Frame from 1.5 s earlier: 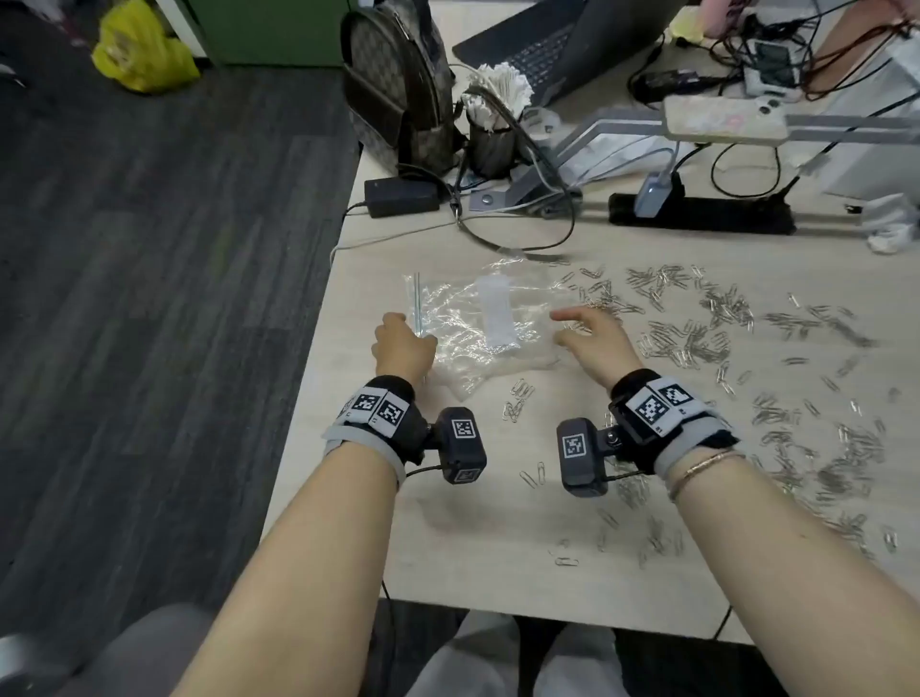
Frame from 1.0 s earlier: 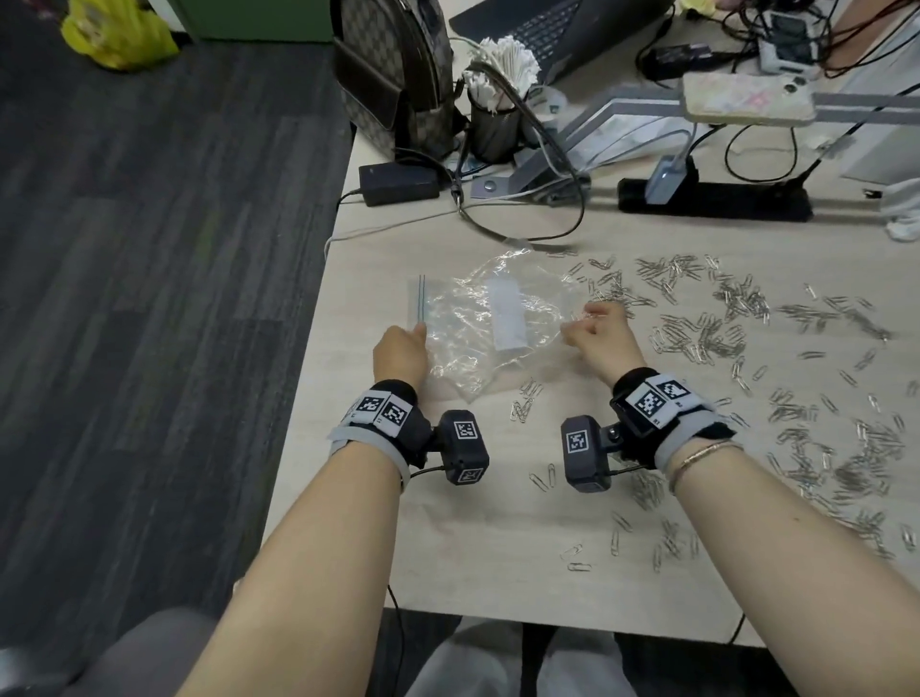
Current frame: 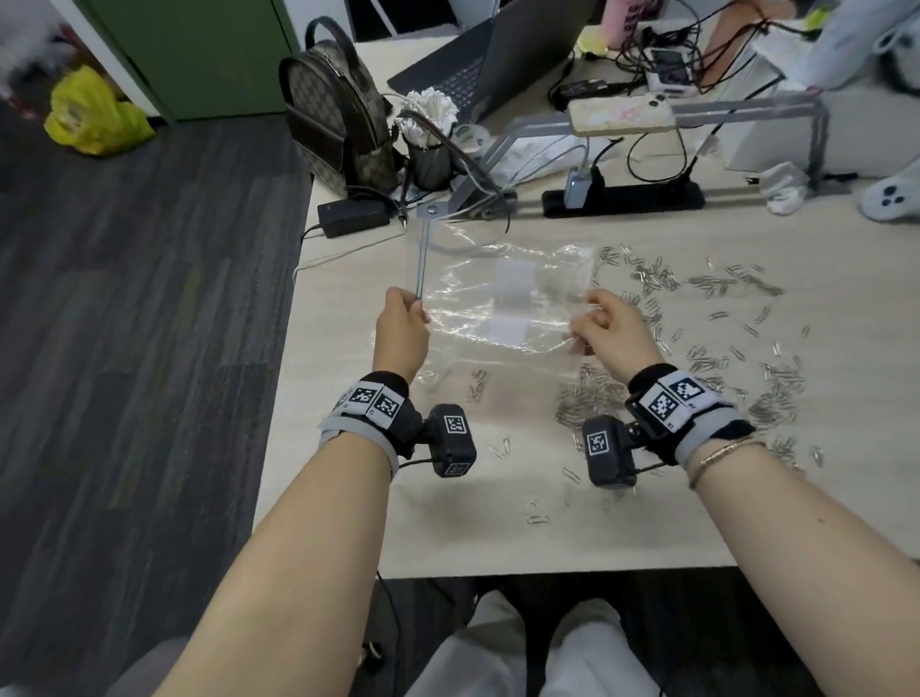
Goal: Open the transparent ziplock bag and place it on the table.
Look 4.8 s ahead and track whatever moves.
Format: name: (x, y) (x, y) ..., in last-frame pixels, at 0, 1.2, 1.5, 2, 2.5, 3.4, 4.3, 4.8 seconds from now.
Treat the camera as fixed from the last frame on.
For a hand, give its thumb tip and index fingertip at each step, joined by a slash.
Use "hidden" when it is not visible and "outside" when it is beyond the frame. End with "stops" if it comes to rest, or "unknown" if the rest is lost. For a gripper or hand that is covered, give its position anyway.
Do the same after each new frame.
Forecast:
clear ziplock bag with blue seal: (503, 299) (827, 389) outside outside outside outside outside outside
left hand: (413, 302)/(419, 306) (845, 370)/(825, 327) outside outside outside outside outside outside
right hand: (573, 313)/(570, 300) outside outside outside outside outside outside outside

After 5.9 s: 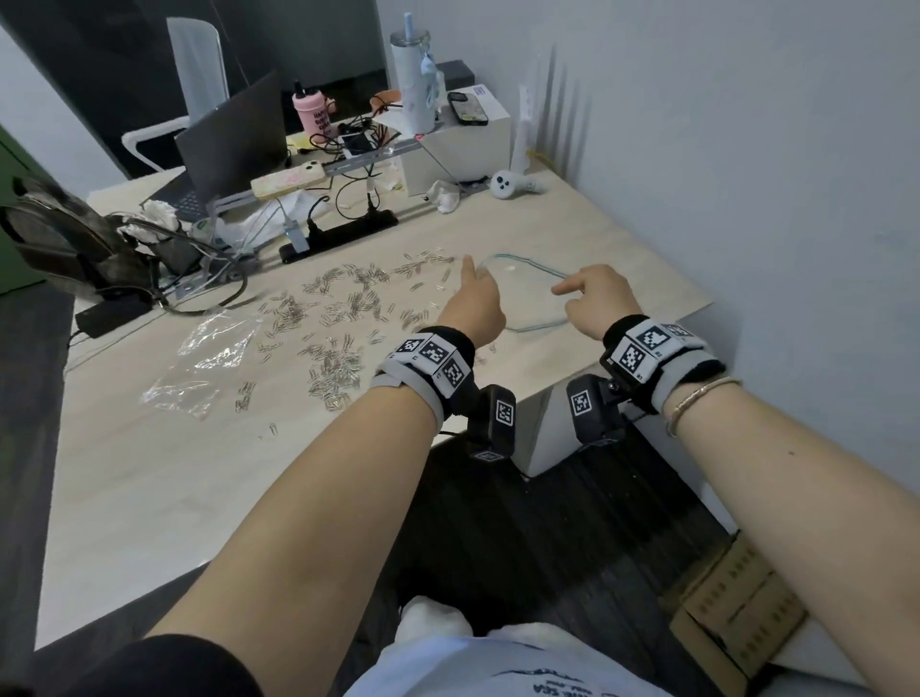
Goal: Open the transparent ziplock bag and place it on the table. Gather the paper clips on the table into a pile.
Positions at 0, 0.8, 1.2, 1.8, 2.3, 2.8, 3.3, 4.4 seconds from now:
clear ziplock bag with blue seal: (526, 293) (544, 365) (420, 286) (318, 238) (339, 204) (330, 209) (308, 220) (161, 299)
silver paper clips: (349, 325) (349, 325) (349, 325) (349, 325) (349, 325) (380, 293) (372, 317) (348, 324)
left hand: (475, 309)/(476, 266) (495, 345)/(516, 337) (377, 289)/(380, 268) (298, 266)/(281, 237) (328, 232)/(311, 203) (318, 237)/(302, 209) (299, 251)/(280, 225) (178, 330)/(132, 300)
right hand: (580, 302)/(553, 291) (574, 326)/(555, 314) (495, 272)/(492, 254) (435, 290)/(424, 278) (444, 266)/(438, 249) (426, 255)/(432, 241) (369, 293)/(364, 276) (343, 293)/(332, 272)

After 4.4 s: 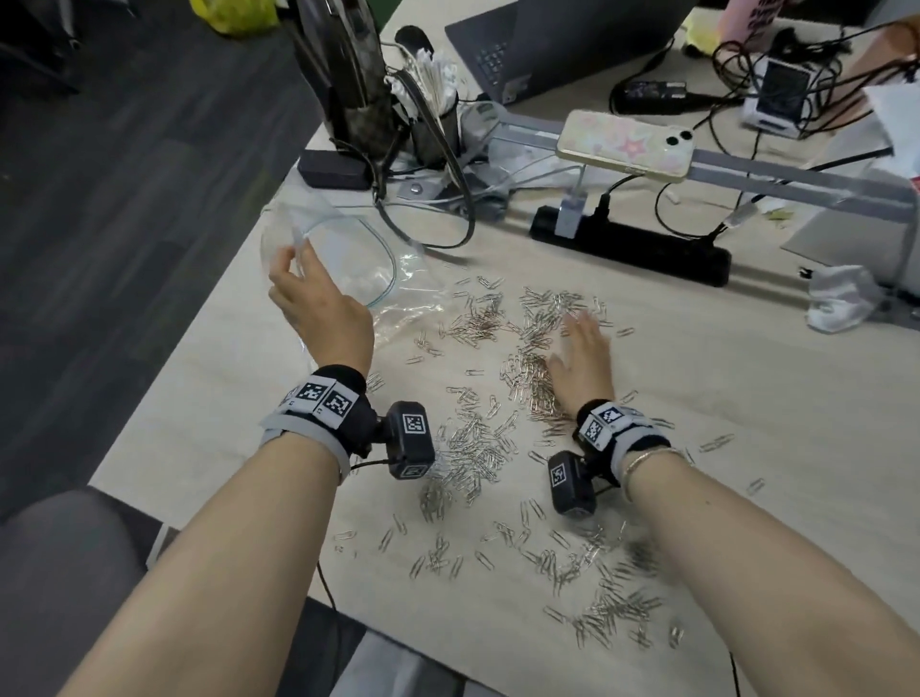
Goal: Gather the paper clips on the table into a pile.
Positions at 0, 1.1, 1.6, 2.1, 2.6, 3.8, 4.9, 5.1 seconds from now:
clear ziplock bag with blue seal: (333, 256) (301, 270) (302, 276) (299, 274) (296, 253) (297, 276) (292, 255) (335, 260)
silver paper clips: (517, 438) (502, 445) (492, 462) (495, 459) (487, 472) (516, 467) (516, 444) (525, 451)
left hand: (326, 310)/(301, 240) (332, 328)/(309, 288) (330, 327)/(331, 298) (324, 321)/(330, 300) (311, 317)/(304, 277) (337, 332)/(284, 299) (313, 315)/(283, 278) (341, 324)/(321, 286)
right hand: (555, 354)/(568, 311) (530, 300)/(548, 267) (441, 345)/(448, 309) (457, 287)/(466, 256) (395, 356)/(391, 323) (397, 418)/(400, 380) (339, 459)/(342, 413) (363, 441)/(369, 394)

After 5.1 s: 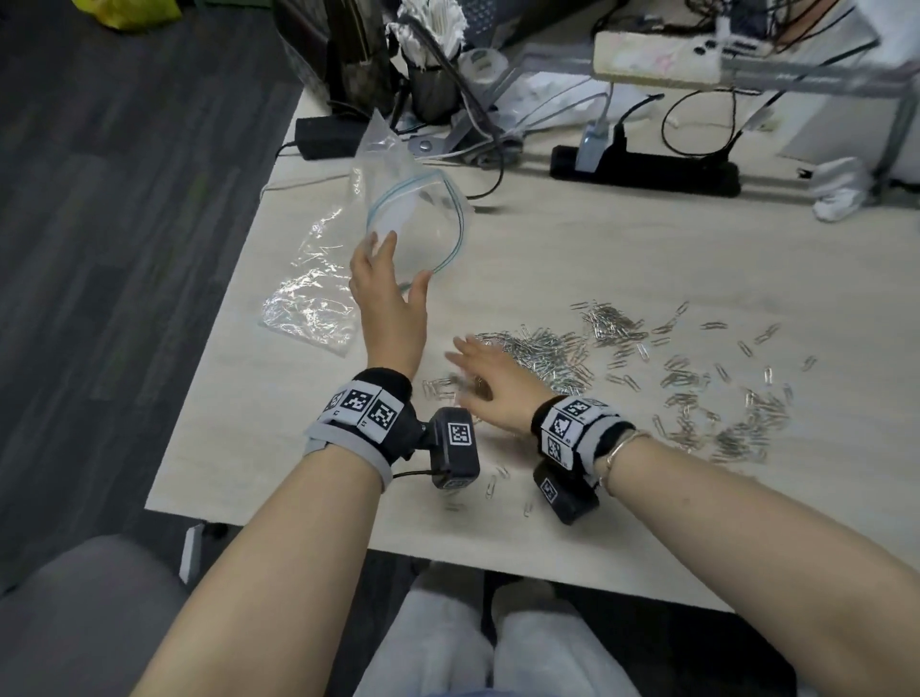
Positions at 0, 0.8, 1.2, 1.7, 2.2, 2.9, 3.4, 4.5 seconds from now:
clear ziplock bag with blue seal: (407, 205) (608, 252) (569, 244) (530, 235) (477, 224) (536, 211) (585, 237) (636, 283)
silver paper clips: (604, 377) (602, 395) (584, 386) (586, 372) (543, 382) (561, 393) (580, 395) (583, 402)
left hand: (421, 273)/(392, 237) (614, 313)/(579, 268) (574, 307)/(540, 264) (540, 307)/(510, 259) (485, 294)/(451, 245) (511, 284)/(502, 231) (561, 309)/(559, 254) (604, 359)/(609, 301)
right hand: (455, 393)/(446, 348) (778, 372)/(820, 344) (696, 332)/(724, 299) (599, 370)/(610, 323) (576, 325)/(595, 285) (599, 345)/(631, 308) (726, 380)/(771, 369) (732, 462)/(780, 442)

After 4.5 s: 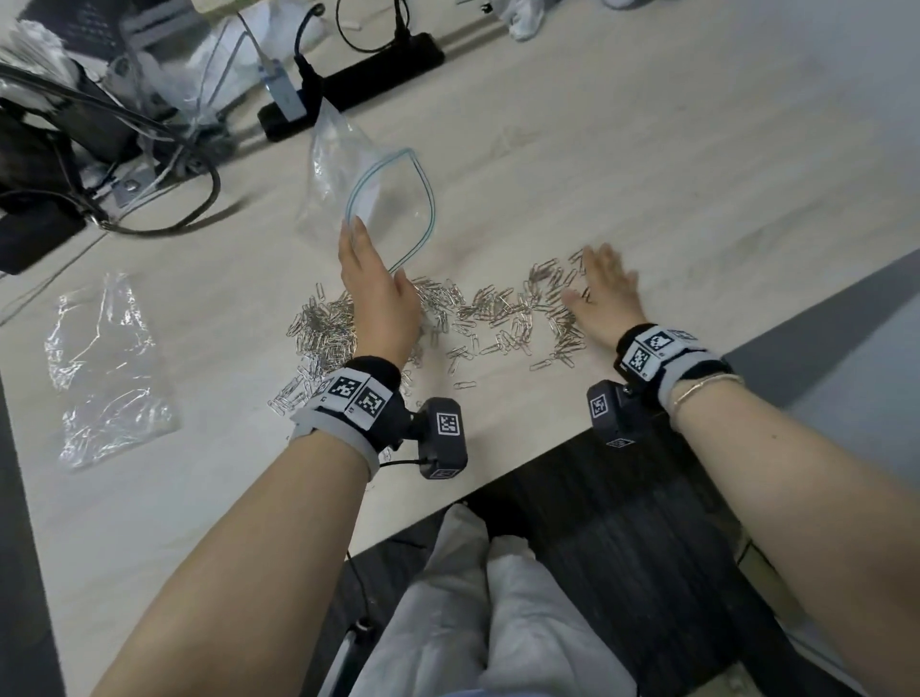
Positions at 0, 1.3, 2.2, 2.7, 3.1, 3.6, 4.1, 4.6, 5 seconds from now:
clear ziplock bag with blue seal: (365, 190) (369, 199) (128, 275) (115, 272) (76, 325) (51, 403) (49, 472) (90, 502) (93, 522)
silver paper clips: (424, 323) (424, 336) (377, 344) (352, 346) (346, 355) (355, 388) (350, 397) (377, 369) (384, 378)
left hand: (393, 275)/(358, 222) (410, 292)/(373, 239) (221, 344)/(160, 305) (204, 334)/(146, 299) (184, 381)/(114, 346) (180, 437)/(103, 416) (162, 506)/(80, 490) (201, 524)/(122, 508) (207, 547)/(127, 532)
right hand: (561, 289)/(589, 247) (567, 341)/(610, 302) (410, 301)/(430, 253) (360, 311)/(363, 261) (305, 318)/(304, 279) (334, 402)/(305, 377) (266, 384)/(249, 347) (337, 464)/(304, 446) (327, 500)/(280, 473)

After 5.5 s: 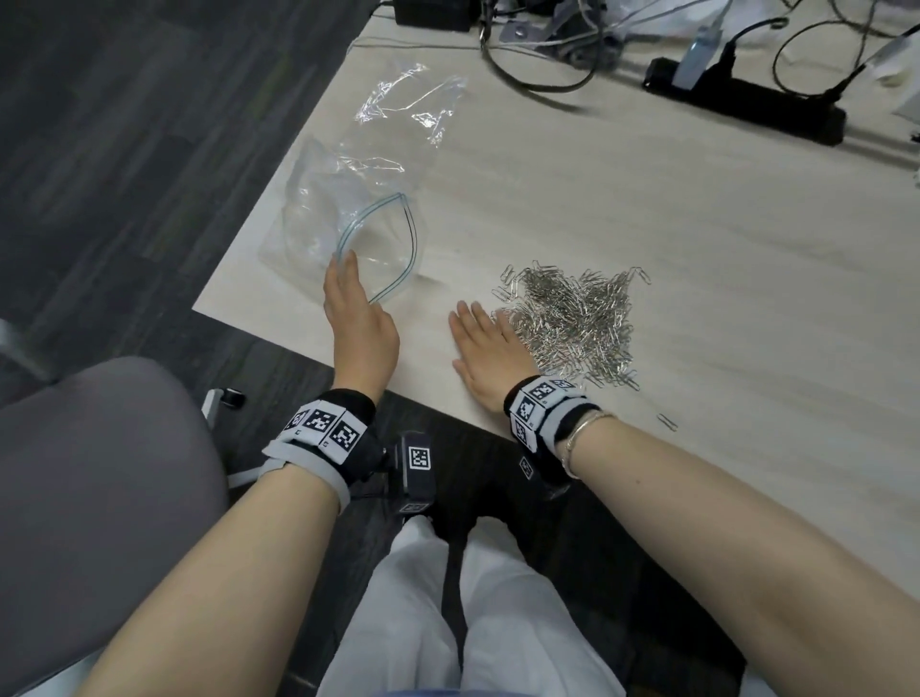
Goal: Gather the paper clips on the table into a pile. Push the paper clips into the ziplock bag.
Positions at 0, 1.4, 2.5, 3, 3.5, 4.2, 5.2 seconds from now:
clear ziplock bag with blue seal: (342, 227) (403, 244) (437, 234) (459, 209) (464, 217) (547, 271) (786, 609)
silver paper clips: (569, 325) (545, 334) (543, 351) (543, 350) (528, 347) (540, 365) (540, 365)
left hand: (368, 310)/(348, 252) (418, 309)/(409, 251) (420, 292)/(414, 234) (436, 279)/(439, 223) (438, 282)/(445, 230) (485, 279)/(515, 239) (705, 543)/(730, 525)
right hand: (456, 357)/(453, 311) (565, 305)/(584, 270) (618, 347)/(647, 315) (619, 347)/(666, 338) (578, 342)/(618, 322) (636, 377)/(676, 355) (845, 665)/outside

